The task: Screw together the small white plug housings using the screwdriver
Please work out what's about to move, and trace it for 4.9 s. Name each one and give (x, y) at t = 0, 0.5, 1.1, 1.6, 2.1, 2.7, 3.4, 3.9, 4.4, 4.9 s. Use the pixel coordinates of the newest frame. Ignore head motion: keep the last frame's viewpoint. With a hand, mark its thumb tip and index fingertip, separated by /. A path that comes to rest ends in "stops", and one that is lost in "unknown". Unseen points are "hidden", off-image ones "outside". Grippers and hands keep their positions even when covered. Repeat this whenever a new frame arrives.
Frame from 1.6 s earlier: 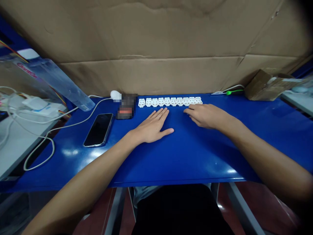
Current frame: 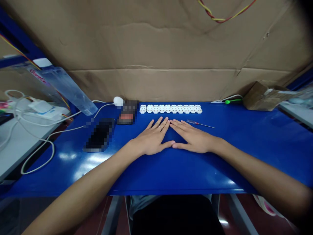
left hand: (175, 143)/(172, 121) (176, 143)/(171, 121) (174, 143)/(170, 121) (174, 143)/(170, 121) (174, 143)/(170, 121) (175, 143)/(170, 121) (175, 143)/(170, 121) (175, 143)/(170, 121) (175, 143)/(171, 121) (168, 134)/(166, 116)

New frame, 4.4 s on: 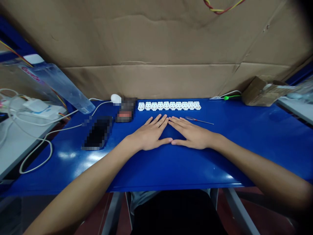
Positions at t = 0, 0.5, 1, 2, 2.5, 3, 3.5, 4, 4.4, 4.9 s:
small white plug housing: (141, 106) (141, 106) (142, 106) (166, 120) (169, 121) (168, 122) (168, 124) stops
thin screwdriver with purple and red handle: (197, 120) (197, 120) (197, 120) (197, 120) (191, 118) (178, 103) (178, 111) stops
left hand: (174, 140)/(169, 118) (167, 131)/(165, 113) (145, 115)/(144, 112) (165, 129)/(168, 115) (165, 124)/(169, 113) (166, 125)/(168, 121) (169, 126)/(171, 122) (170, 127)/(171, 123) stops
right hand: (171, 146)/(166, 121) (176, 128)/(169, 115) (195, 103)/(190, 104) (193, 102)/(186, 106) (189, 120)/(183, 118) (176, 102)/(174, 94) (176, 110)/(173, 102) (176, 109)/(173, 102) (175, 113)/(174, 103) (175, 109)/(172, 102)

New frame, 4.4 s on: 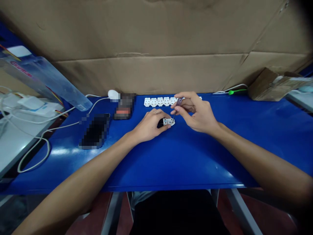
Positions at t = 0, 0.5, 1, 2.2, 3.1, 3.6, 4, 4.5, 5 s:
thin screwdriver with purple and red handle: (177, 107) (177, 109) (175, 108) (176, 108) (176, 109) (175, 109) (175, 113) (175, 111) (174, 110)
left hand: (170, 125)/(171, 120) (171, 126)/(171, 121) (169, 126)/(173, 121) (170, 126)/(173, 121) (171, 126)/(173, 121) (173, 123)/(174, 122) (174, 135)/(172, 124) (170, 128)/(172, 122) (171, 127)/(172, 124)
right hand: (176, 110)/(174, 99) (175, 106)/(172, 98) (175, 109)/(171, 98) (175, 109)/(174, 93) (174, 111)/(174, 101) (174, 112)/(174, 101) (174, 111)/(172, 100) (172, 116)/(170, 103) (173, 112)/(171, 99)

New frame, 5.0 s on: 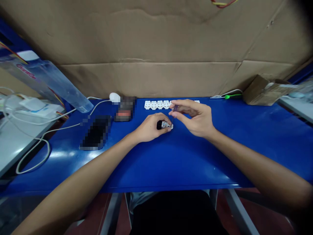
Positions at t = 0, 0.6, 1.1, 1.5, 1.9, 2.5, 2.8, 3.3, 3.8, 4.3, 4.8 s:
left hand: (171, 129)/(171, 127) (171, 128)/(172, 129) (171, 127)/(173, 130) (171, 127)/(173, 129) (172, 128)/(174, 129) (171, 127)/(172, 130) (171, 127)/(172, 130) (171, 127)/(172, 130) (164, 120)/(167, 121) (153, 117)/(156, 118) (145, 114)/(148, 113)
right hand: (173, 115)/(171, 103) (176, 113)/(171, 101) (175, 115)/(171, 104) (175, 116)/(171, 105) (175, 116)/(172, 105) (175, 115)/(173, 101) (174, 116)/(173, 105) (174, 115)/(173, 98) (179, 110)/(177, 97) (175, 112)/(173, 102) (175, 112)/(173, 103)

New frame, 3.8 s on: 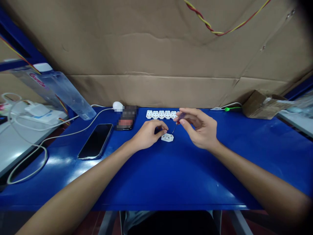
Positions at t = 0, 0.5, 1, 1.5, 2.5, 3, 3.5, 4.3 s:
tiny metal screw: (167, 131) hidden hidden hidden (145, 123) stops
left hand: (166, 130)/(169, 131) (154, 126)/(157, 128) (147, 123)/(150, 122) (143, 120)/(146, 121) (175, 144)/(174, 139) stops
right hand: (181, 122)/(180, 109) (177, 124)/(175, 114) (177, 124)/(175, 114) (176, 125)/(175, 115) (176, 123)/(174, 112) (174, 126)/(173, 115) (176, 126)/(172, 114) (175, 124)/(176, 110)

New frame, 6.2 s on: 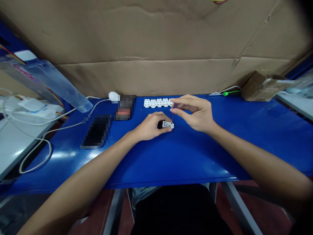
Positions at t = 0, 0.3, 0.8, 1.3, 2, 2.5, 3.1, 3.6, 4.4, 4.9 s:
left hand: (172, 130)/(172, 124) (172, 130)/(172, 124) (172, 130)/(172, 124) (172, 128)/(173, 124) (170, 124)/(173, 123) (171, 124)/(172, 126) (170, 123)/(170, 125) (167, 118)/(166, 121) (149, 112)/(149, 115) (151, 114)/(153, 115)

